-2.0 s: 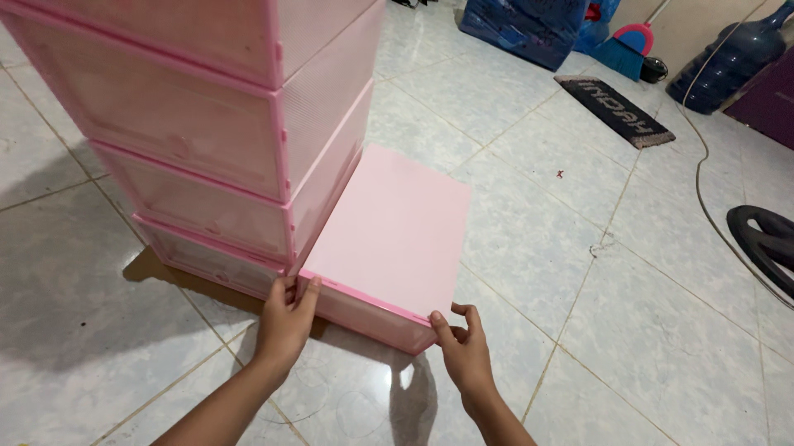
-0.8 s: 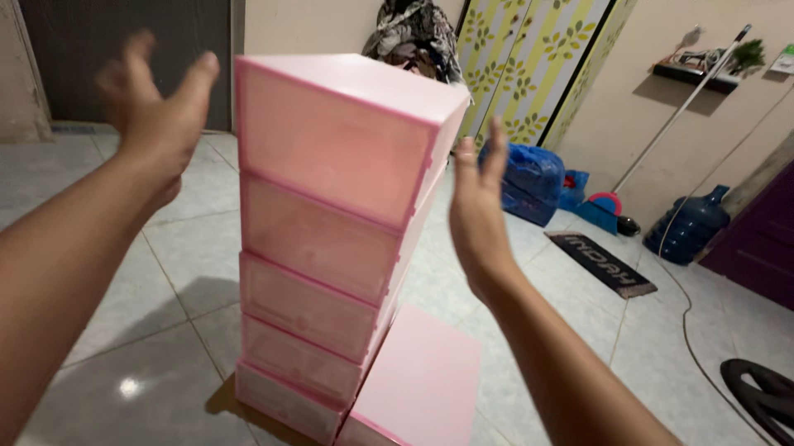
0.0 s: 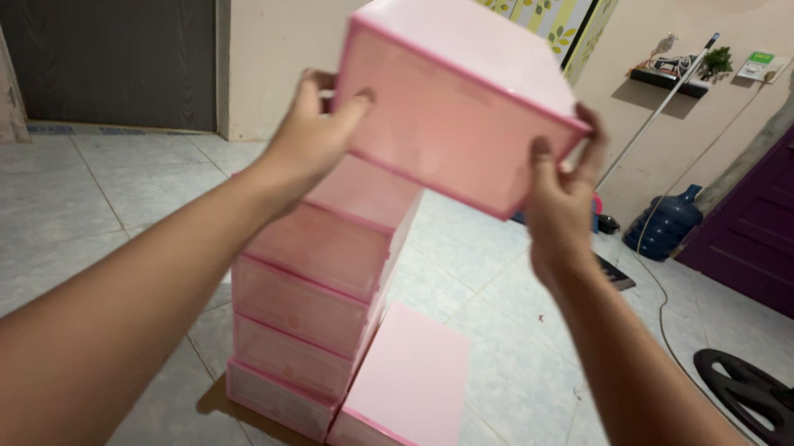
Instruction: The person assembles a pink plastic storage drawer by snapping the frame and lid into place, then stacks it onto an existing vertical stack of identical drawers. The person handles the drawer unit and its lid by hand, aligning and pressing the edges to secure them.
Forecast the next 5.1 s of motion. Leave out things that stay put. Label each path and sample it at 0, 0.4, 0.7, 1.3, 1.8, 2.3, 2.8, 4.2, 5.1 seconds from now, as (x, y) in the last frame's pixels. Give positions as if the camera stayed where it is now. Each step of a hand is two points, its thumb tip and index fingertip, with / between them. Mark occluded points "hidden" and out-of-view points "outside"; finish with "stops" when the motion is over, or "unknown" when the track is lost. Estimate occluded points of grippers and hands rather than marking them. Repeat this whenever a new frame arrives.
pink plastic drawer box: (407, 384) (407, 384) (407, 384) (407, 384) (407, 384) (397, 424) (404, 435) outside outside
pink plastic drawer box: (457, 109) (525, 228) (484, 326) (424, 344) (420, 340) (424, 341) (426, 340) (422, 347) (428, 372)
left hand: (366, 98)/(344, 85) (452, 226)/(439, 187) (396, 356)/(405, 307) (336, 429)/(335, 378) (334, 419)/(315, 400) (347, 409)/(318, 411) (363, 416)/(368, 419) (333, 403)/(302, 395) (300, 391)/(272, 370)
right hand: (538, 146)/(575, 111) (602, 274)/(625, 253) (557, 373)/(571, 348) (469, 420)/(483, 401) (490, 390)/(506, 389) (474, 391)/(464, 407) (475, 391)/(471, 406) (483, 396)/(475, 416) (497, 384)/(508, 394)

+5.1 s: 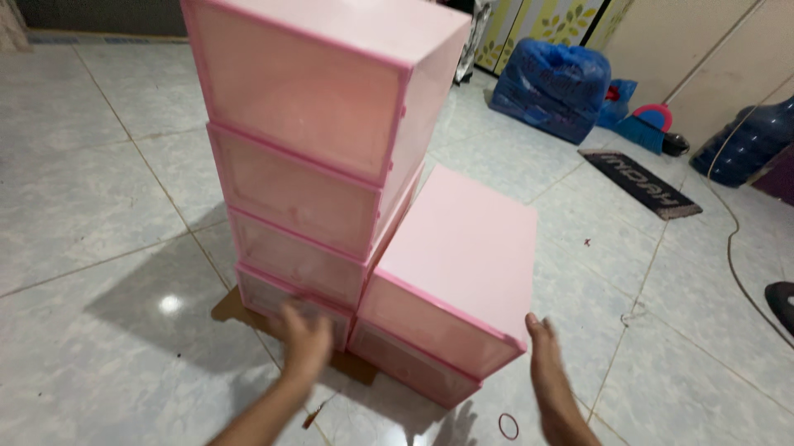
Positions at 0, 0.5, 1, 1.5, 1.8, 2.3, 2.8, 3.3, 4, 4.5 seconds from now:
pink plastic drawer box: (323, 87) (323, 87) (339, 70) outside (596, 30) (580, 199) (503, 213) (481, 222) (481, 230) (486, 233)
pink plastic drawer box: (306, 196) (306, 196) (306, 196) (306, 196) (306, 196) (306, 196) (306, 196) (306, 196) (306, 196) (347, 158)
left hand: (321, 312)/(292, 292) (151, 35)/(174, 56) (244, 13)/(230, 67) outside outside (478, 212)/(458, 185) (382, 285)/(365, 232) (361, 275)/(340, 256) (360, 195)/(293, 110) (389, 222)/(365, 177)
right hand: (535, 313)/(541, 323) (490, 103)/(499, 79) (407, 97)/(472, 43) (498, 126)/outside (692, 151)/(789, 89) (651, 294)/(714, 251) (561, 298)/(600, 265) (547, 302)/(598, 267) (505, 328)/(549, 300) (506, 330)/(536, 301)

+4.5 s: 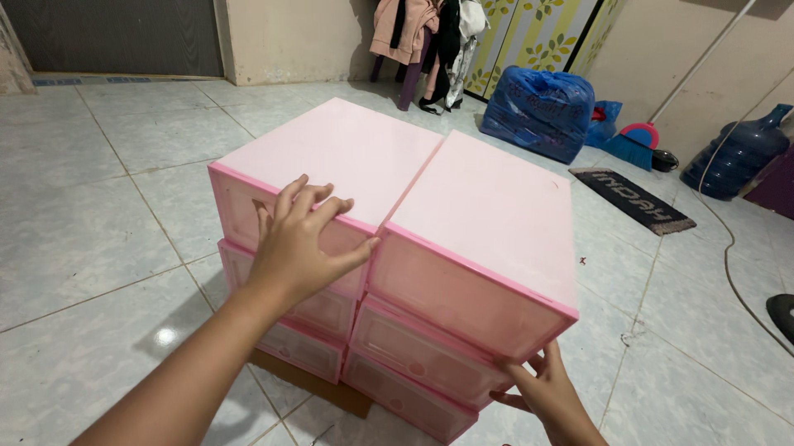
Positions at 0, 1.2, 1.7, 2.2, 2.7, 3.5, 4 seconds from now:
left hand: (371, 249)/(347, 207) (365, 353)/(353, 315) (360, 333)/(349, 329) (364, 341)/(349, 336) (367, 334)/(352, 339) (364, 364)/(348, 332) (227, 208)/(187, 191)
right hand: (495, 350)/(526, 319) (508, 335)/(530, 313) (470, 414)/(489, 391) (472, 405)/(471, 406) (468, 388)/(486, 379) (463, 395)/(476, 387) (364, 375)/(368, 353)

